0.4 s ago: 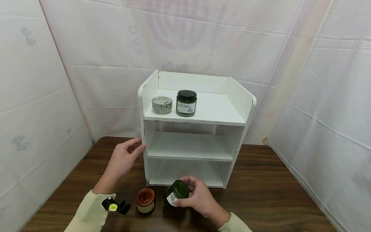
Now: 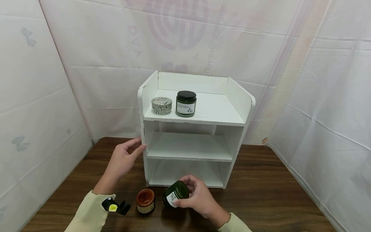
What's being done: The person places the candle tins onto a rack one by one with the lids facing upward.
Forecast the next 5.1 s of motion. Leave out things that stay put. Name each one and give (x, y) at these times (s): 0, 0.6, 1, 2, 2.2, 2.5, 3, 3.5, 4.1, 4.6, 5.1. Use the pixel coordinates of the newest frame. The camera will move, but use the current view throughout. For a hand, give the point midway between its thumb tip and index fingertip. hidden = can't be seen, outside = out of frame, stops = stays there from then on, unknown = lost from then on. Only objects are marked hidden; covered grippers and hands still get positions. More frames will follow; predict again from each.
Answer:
green glass candle jar with black lid: (176, 194) (175, 193) (175, 193) (176, 191) (177, 189) (177, 189) (179, 187) (179, 186) (179, 184) (180, 182) (182, 180)
right hand: (171, 193) (171, 191) (171, 191) (175, 190) (175, 187) (174, 188) (174, 185) (174, 187) (175, 185) stops

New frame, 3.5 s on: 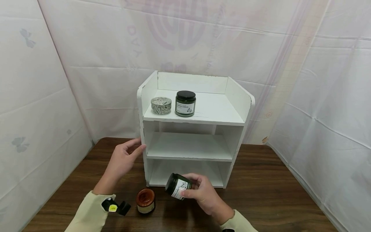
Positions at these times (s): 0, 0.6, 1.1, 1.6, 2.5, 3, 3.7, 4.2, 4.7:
green glass candle jar with black lid: (179, 186) (179, 184) (180, 182) (182, 180) (183, 179) (184, 178) (187, 173) (189, 169) (194, 160)
right hand: (174, 187) (175, 185) (175, 184) (175, 183) (177, 180) (178, 180) (181, 174) (183, 170) (188, 162)

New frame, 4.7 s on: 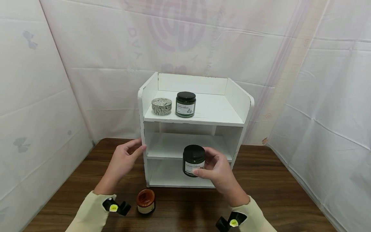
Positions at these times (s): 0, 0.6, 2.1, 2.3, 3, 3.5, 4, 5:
green glass candle jar with black lid: (194, 160) (197, 151) (207, 124) (208, 119) (209, 107) (209, 104) (209, 102) (207, 105)
right hand: (188, 162) (191, 152) (202, 125) (204, 121) (205, 108) (204, 104) (204, 102) (202, 106)

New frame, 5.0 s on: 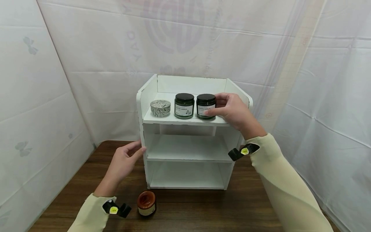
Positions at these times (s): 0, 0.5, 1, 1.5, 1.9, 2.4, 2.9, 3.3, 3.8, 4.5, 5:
right hand: (201, 107) (201, 107) (200, 108) (201, 108) (206, 106) (210, 106) (212, 110) (209, 120) (203, 133) (190, 155) (182, 168)

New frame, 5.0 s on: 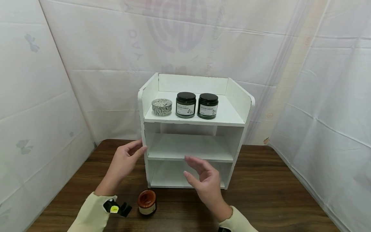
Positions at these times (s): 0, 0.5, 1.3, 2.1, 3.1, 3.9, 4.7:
right hand: (183, 167) (173, 178) (162, 190) (152, 197) (144, 199) (140, 201) (140, 201)

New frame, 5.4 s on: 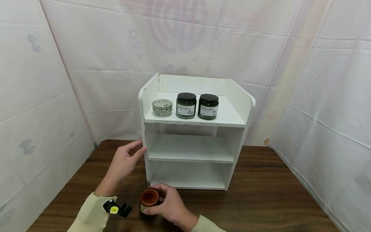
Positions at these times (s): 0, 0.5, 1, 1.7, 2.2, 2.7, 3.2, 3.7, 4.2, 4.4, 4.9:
amber glass candle jar with black lid: (150, 201) (150, 203) (151, 204) (153, 203) (155, 204) (157, 202) (158, 199) (159, 199) (162, 195) stops
right hand: (142, 200) (143, 201) (145, 203) (148, 203) (151, 203) (154, 201) (155, 197) (156, 199) (158, 194) stops

